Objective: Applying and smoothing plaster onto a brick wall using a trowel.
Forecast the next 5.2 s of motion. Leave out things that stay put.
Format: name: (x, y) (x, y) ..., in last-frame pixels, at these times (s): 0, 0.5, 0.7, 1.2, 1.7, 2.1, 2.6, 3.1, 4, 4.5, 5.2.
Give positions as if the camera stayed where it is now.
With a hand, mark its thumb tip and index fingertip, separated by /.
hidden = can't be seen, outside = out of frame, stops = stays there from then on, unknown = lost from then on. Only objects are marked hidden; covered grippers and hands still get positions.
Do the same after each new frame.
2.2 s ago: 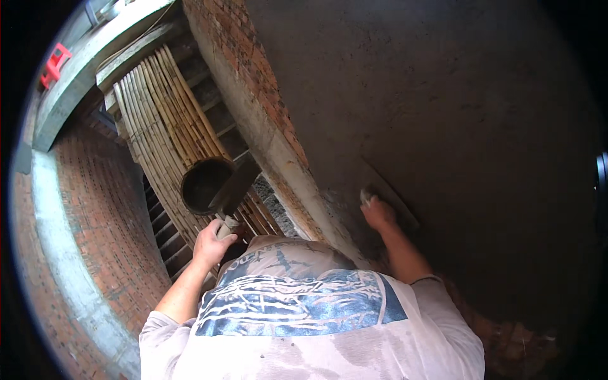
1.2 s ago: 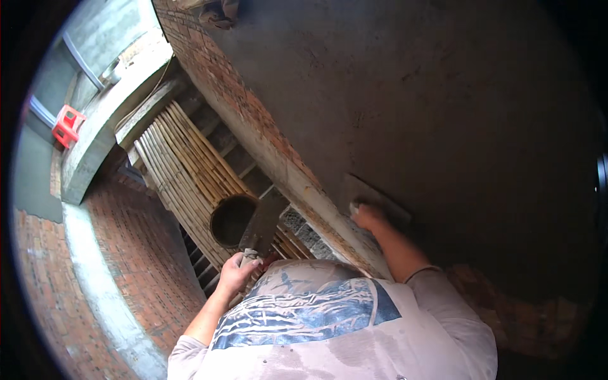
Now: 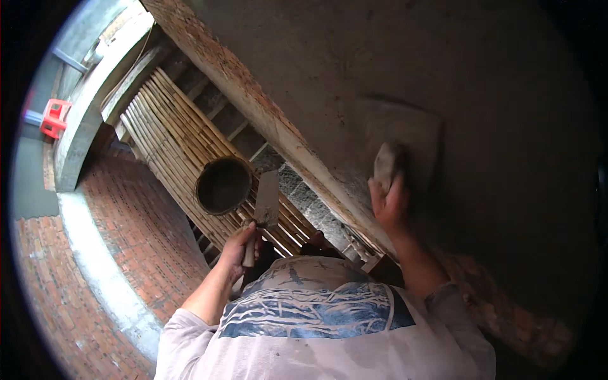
narrow steel trowel: (263, 207) (236, 208) (244, 212) (238, 204) (213, 196) (228, 179) (240, 171) (231, 167) (266, 155) (247, 151) (244, 198)
wide rectangular plastering float: (399, 152) (341, 138) (357, 171) (395, 88) (304, 200) (292, 197) (297, 201) (296, 191) (331, 190) (370, 168) (395, 135)
left hand: (250, 224)/(256, 236) (228, 227)/(235, 234) (233, 230)/(238, 237) (231, 228)/(235, 232) (218, 214)/(212, 217) (230, 185)/(226, 188) (241, 174)/(238, 177) (227, 179)/(227, 180) (234, 181)/(239, 160) (219, 202)/(217, 181) (221, 248)/(217, 229)
right hand: (368, 186)/(381, 177) (326, 152)/(343, 145) (337, 186)/(349, 174) (351, 136)/(359, 132) (300, 218)/(306, 214) (289, 207)/(293, 206) (295, 209)/(298, 208) (292, 201)/(296, 203) (332, 198)/(340, 185) (358, 186)/(366, 180) (371, 172)/(387, 167)

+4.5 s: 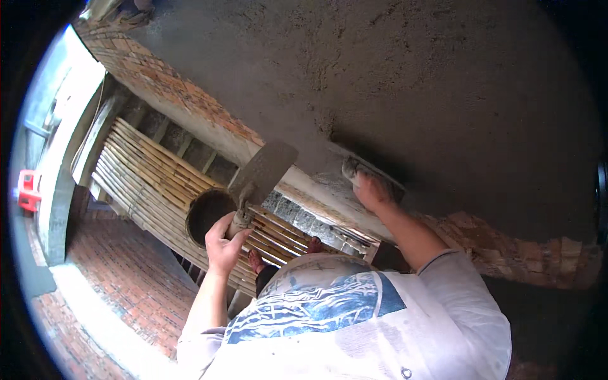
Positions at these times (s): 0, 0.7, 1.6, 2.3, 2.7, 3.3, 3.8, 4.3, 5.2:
narrow steel trowel: (258, 180) (270, 223) (265, 231) (258, 243) (254, 249) (257, 251) (259, 253) (253, 249) (277, 239)
wide rectangular plastering float: (363, 168) (384, 137) (402, 169) (384, 160) (392, 134) (346, 157) (334, 172) (368, 133) (366, 109)
left hand: (245, 234)/(237, 216) (261, 276)/(250, 259) (256, 280)/(247, 263) unknown
right hand: (357, 187)/(362, 180) (373, 171)/(384, 163) (395, 194)/(404, 189) (377, 188)/(388, 177) (376, 170)/(384, 162) (341, 184)/(355, 174) (322, 196)/(330, 188) (354, 167)/(368, 162) (369, 151)/(384, 144)

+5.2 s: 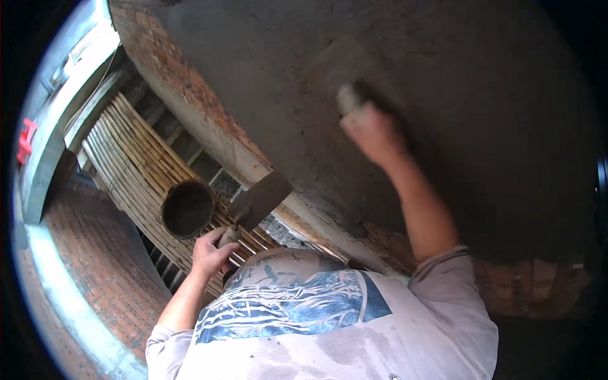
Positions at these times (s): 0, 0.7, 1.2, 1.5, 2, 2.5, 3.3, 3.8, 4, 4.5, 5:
narrow steel trowel: (257, 204) (233, 204) (187, 206) (186, 201) (199, 192) (190, 183) (354, 153) (312, 177) (293, 184) (298, 202) (298, 205)
wide rectangular plastering float: (361, 95) (355, 169) (270, 211) (260, 221) (260, 223) (266, 210) (391, 210) (450, 197) (450, 178) (482, 141) (447, 185)
left hand: (234, 248)/(229, 233) (222, 236)/(213, 225) (191, 219)/(185, 220) (188, 207)/(185, 209) (200, 196)/(199, 200) (185, 201)/(184, 200) (315, 178)/(328, 157) (285, 237)/(277, 214) (271, 243)/(262, 221) (277, 251)/(268, 233) (278, 254)/(269, 235)
right hand: (357, 129)/(372, 128) (343, 205)/(349, 204) (268, 227)/(275, 224) (258, 231)/(264, 230) (258, 231)/(262, 231) (264, 221)/(267, 222) (389, 211)/(394, 197) (437, 216)/(443, 207) (434, 202)/(442, 195) (461, 170)/(470, 168) (432, 204)/(442, 199)

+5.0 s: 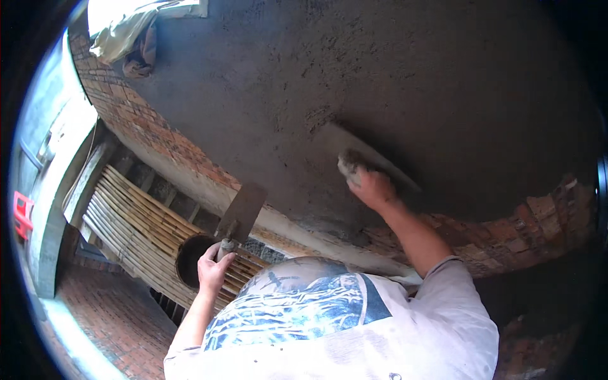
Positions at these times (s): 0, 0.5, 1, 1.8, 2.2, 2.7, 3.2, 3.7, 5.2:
narrow steel trowel: (238, 218) (234, 221) (227, 230) (216, 238) (227, 238) (230, 227) (234, 226) (232, 231) (252, 225)
wide rectangular plastering float: (361, 160) (390, 141) (380, 143) (375, 131) (284, 140) (335, 95) (414, 129) (404, 175) (360, 87)
left hand: (231, 256)/(224, 245) (228, 261)/(222, 250) (222, 268)/(217, 258) (215, 274)/(210, 264) (223, 275)/(219, 267) (224, 264)/(220, 256) (228, 263)/(224, 256) (225, 266)/(222, 259) (238, 263)/(234, 255)
right hand: (353, 181)/(363, 173) (377, 171)/(387, 166) (368, 171)/(380, 166) (357, 162)/(366, 154) (276, 165)/(288, 159) (329, 128)/(336, 128) (404, 151)/(409, 142) (398, 197)/(406, 192) (346, 121)/(350, 125)

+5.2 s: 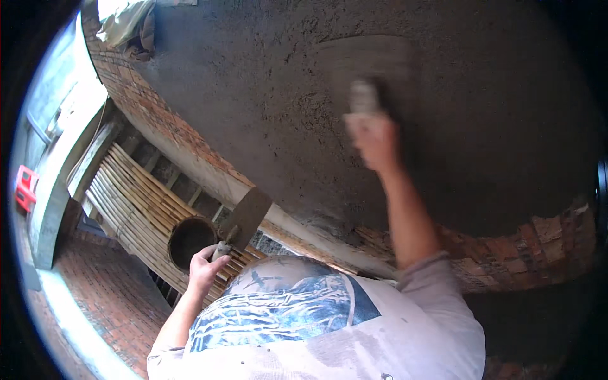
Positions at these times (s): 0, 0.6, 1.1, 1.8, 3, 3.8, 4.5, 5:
narrow steel trowel: (243, 222) (223, 230) (219, 240) (239, 230) (244, 223) (214, 244) (239, 236) (258, 214)
wide rectangular plastering float: (369, 87) (386, 114) (343, 197) (352, 199) (407, 106) (386, 209) (364, 220) (394, 199)
left hand: (226, 260)/(223, 250) (212, 265)/(208, 256) (210, 274)/(208, 264) (223, 263)/(222, 253) (219, 257)/(219, 248) (203, 276)/(201, 269) (223, 263)/(222, 259) (232, 241)/(232, 240)
right hand: (350, 123)/(354, 127) (365, 145)/(370, 144) (335, 208)/(340, 200) (335, 203)/(344, 200) (391, 142)/(389, 141) (377, 227)/(386, 221) (356, 226)/(364, 224) (392, 236)/(407, 232)

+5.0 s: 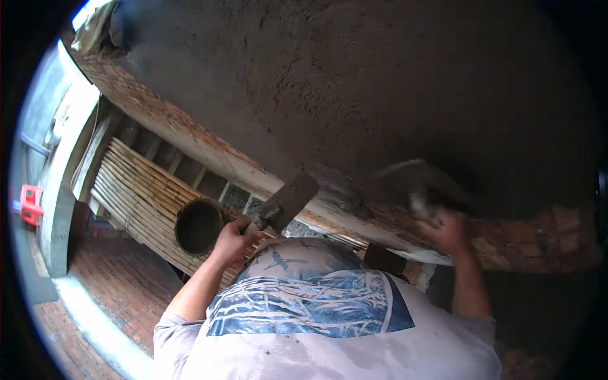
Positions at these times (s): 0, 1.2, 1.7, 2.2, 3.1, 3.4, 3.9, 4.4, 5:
narrow steel trowel: (284, 205) (344, 201) (294, 194) (229, 239) (218, 245) (230, 235) (252, 240) (267, 230) (234, 201)
wide rectangular plastering float: (423, 188) (388, 210) (379, 222) (310, 177) (351, 216) (379, 228) (302, 212) (303, 206) (290, 202)
left hand: (259, 236)/(258, 234) (316, 227)/(311, 228) (269, 226)/(268, 220) (227, 270)/(224, 264) (217, 272)/(216, 269) (228, 262)/(227, 259) (236, 254)/(249, 260) (247, 247)/(262, 249) (224, 219)/(229, 226)
right hand: (421, 226)/(434, 222) (378, 234)/(384, 228) (357, 226)/(362, 218) (310, 209)/(319, 199) (346, 229)/(348, 225) (380, 243)/(386, 237) (306, 233)/(311, 224) (306, 225)/(310, 216) (296, 218)/(301, 214)

